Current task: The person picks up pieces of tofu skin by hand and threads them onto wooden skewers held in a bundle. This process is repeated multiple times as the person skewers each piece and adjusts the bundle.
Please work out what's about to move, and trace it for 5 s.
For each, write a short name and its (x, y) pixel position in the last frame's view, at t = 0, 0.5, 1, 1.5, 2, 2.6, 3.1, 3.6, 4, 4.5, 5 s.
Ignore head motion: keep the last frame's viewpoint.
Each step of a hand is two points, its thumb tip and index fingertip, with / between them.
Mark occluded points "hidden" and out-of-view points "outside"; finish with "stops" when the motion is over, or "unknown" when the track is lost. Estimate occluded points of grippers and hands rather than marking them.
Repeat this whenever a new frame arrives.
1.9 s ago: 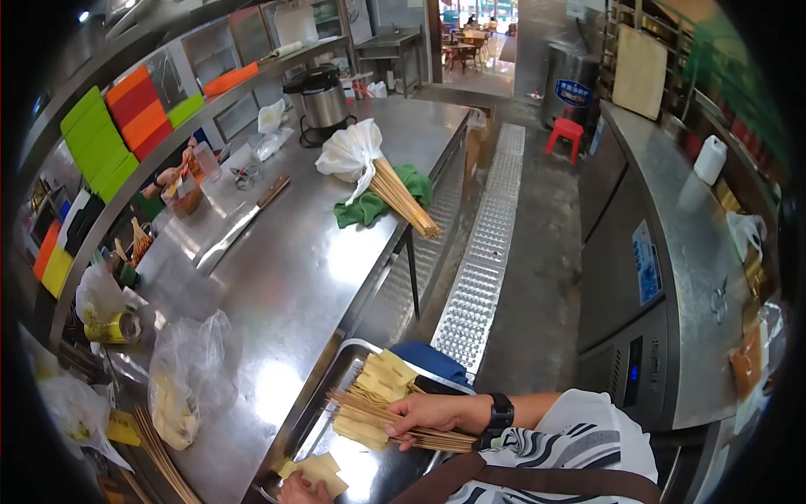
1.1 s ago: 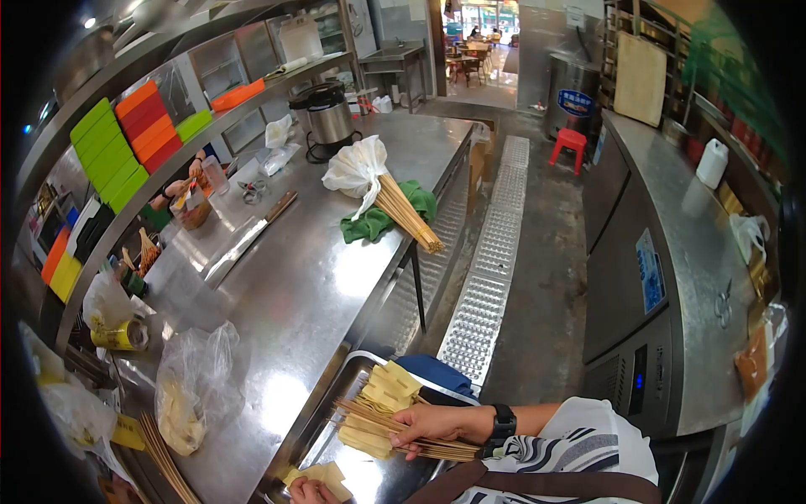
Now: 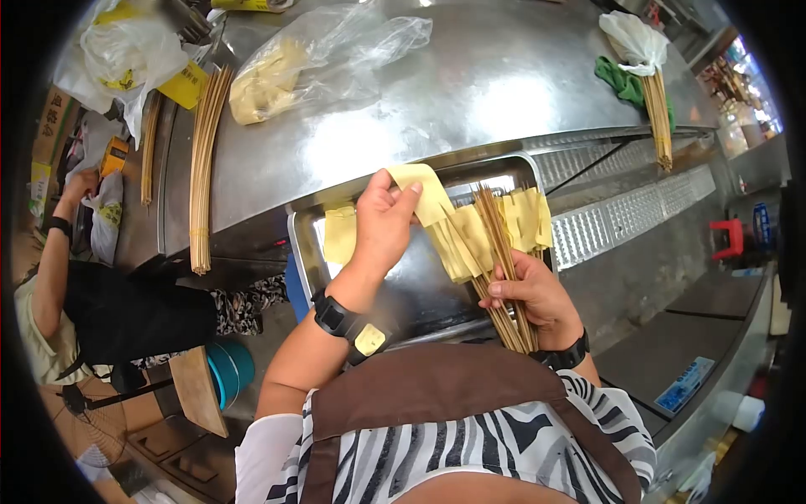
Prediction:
yellow tofu skin piece: (422, 192) (428, 183) (441, 210) (456, 230) (444, 210) (459, 227) (467, 238) (470, 239) (475, 233) (465, 234) (465, 234)
left hand: (419, 185)/(417, 170) (430, 191)/(425, 168) (436, 206)/(417, 170) (448, 227)/(446, 205) (429, 204)/(431, 196) (458, 239)/(447, 210) (468, 247)/(468, 225) (469, 243)/(475, 233) (474, 235)/(474, 228) (387, 230)/(371, 221) (364, 248)/(359, 237)
right hand: (491, 285)/(500, 275) (488, 284)/(497, 275) (489, 283)/(496, 272) (489, 282)/(494, 269) (488, 281)/(492, 269) (490, 279)/(493, 266) (489, 280)/(485, 260) (491, 278)/(489, 263) (504, 268)/(500, 262) stops

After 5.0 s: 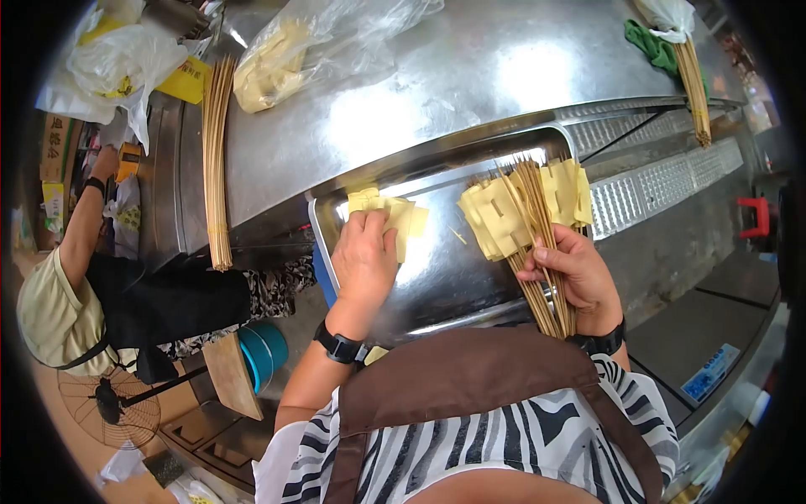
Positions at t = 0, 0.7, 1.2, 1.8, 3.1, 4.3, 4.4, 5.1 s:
yellow tofu skin piece: (393, 227) (452, 173) (467, 161) (481, 192) (500, 209) (507, 214) (498, 217) (498, 217)
left hand: (391, 231)/(386, 221) (440, 164)/(449, 158) (459, 162)/(464, 150) (473, 182)/(457, 147) (493, 210)/(481, 185) (497, 206)/(474, 189) (457, 203)/(438, 188) (394, 240)/(384, 233)
right hand: (539, 248)/(536, 244) (532, 266)/(539, 254) (531, 266)/(540, 255) (529, 264)/(541, 252) (532, 260)/(542, 248) (544, 245)/(534, 250) (546, 243)/(534, 244) (535, 255)/(534, 248)

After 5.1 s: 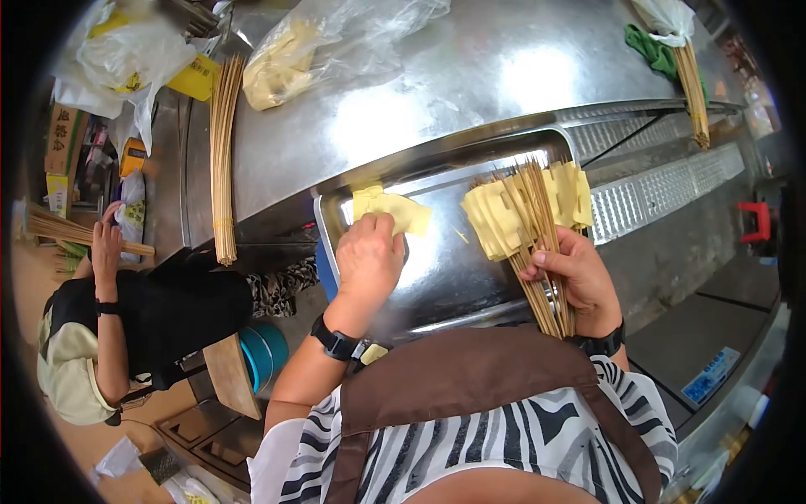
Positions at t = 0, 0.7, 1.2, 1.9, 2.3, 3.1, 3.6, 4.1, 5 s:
yellow tofu skin piece: (398, 214) (396, 215) (459, 192) (472, 164) (497, 190) (499, 202) (488, 180) (499, 193) (514, 214)
left hand: (398, 238)/(389, 231) (383, 217)/(391, 211) (449, 191)/(455, 182) (466, 166)/(462, 156) (490, 202)/(482, 175) (492, 200)/(485, 177) (472, 175)/(471, 157) (492, 201)/(481, 175) (511, 218)/(513, 199)

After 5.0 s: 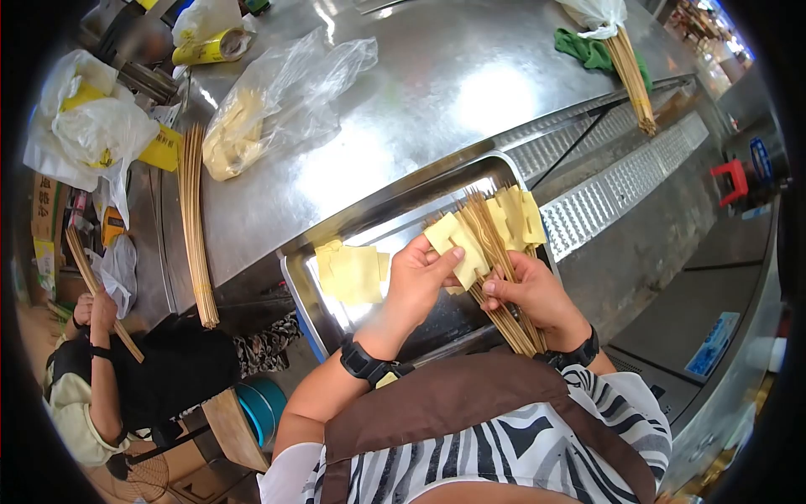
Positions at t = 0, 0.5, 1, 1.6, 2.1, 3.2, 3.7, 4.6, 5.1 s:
yellow tofu skin piece: (355, 273) (355, 273) (355, 273) (357, 265) (368, 274) (406, 212) (419, 228) (435, 244) (429, 232)
left hand: (458, 251)/(458, 233) (463, 247)/(451, 237) (365, 288)/(345, 285) (374, 288)/(362, 278) (361, 269)/(366, 262) (396, 213)/(406, 200) (416, 241)/(424, 220) (431, 246)/(426, 220) (409, 224)/(414, 214)

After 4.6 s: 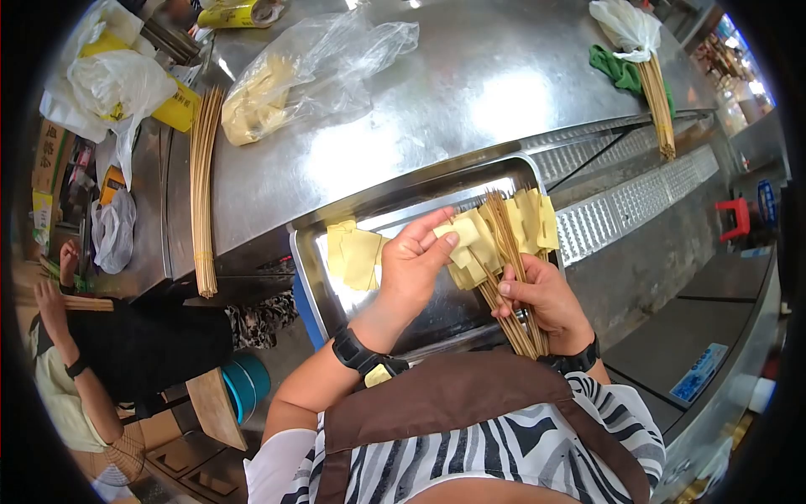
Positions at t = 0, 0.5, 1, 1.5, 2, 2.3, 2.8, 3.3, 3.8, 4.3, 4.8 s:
yellow tofu skin piece: (458, 236) (456, 222) (465, 236) (474, 246) (480, 243) (468, 249) (468, 249) (468, 249) (468, 249) hidden hidden
yellow tofu skin piece: hidden hidden (358, 258) (358, 258) (358, 258) (358, 258) (358, 258) (359, 252) (368, 257) (430, 202) (449, 207)
left hand: (454, 237)/(449, 211) (434, 212)/(441, 203) (468, 247)/(464, 223) (467, 234)/(475, 233) (478, 232)/(472, 232) (476, 222)/(464, 216) (477, 231)/(470, 232) (369, 266)/(356, 259) (361, 252)/(363, 249) (419, 197)/(415, 193) (444, 220)/(443, 207)

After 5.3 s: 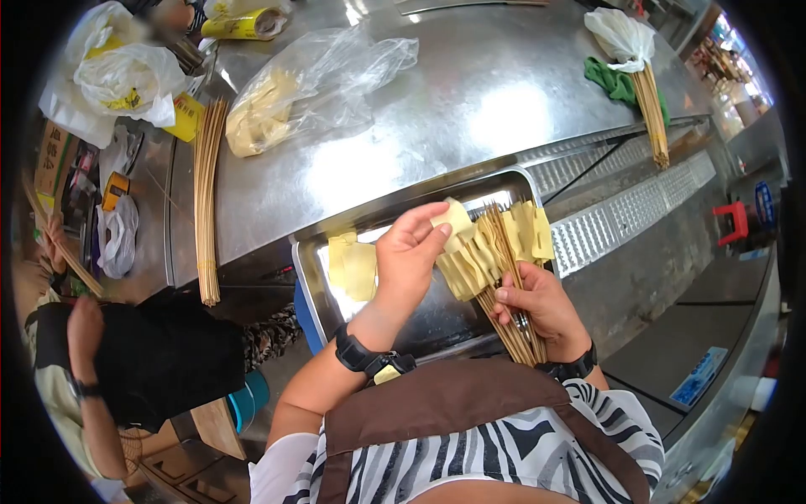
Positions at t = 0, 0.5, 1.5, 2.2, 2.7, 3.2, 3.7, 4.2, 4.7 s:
yellow tofu skin piece: (452, 222) (468, 247) (467, 246) (470, 256) stops
left hand: (447, 229)/(442, 203) (459, 247)/(451, 223) (459, 245)/(441, 216) (481, 278)/(476, 241) (480, 258)/(482, 247) (446, 262)/(428, 259) (361, 262)/(364, 262) (429, 245)/(437, 237) (483, 262)/(486, 260)
right hand: (500, 291)/(508, 288) (501, 291)/(507, 287) (501, 289)/(507, 284) (500, 288)/(508, 284) (504, 285)/(506, 283) (511, 275)/(501, 285) (505, 280)/(504, 278) (506, 279)/(515, 235) (507, 282)/(508, 273)

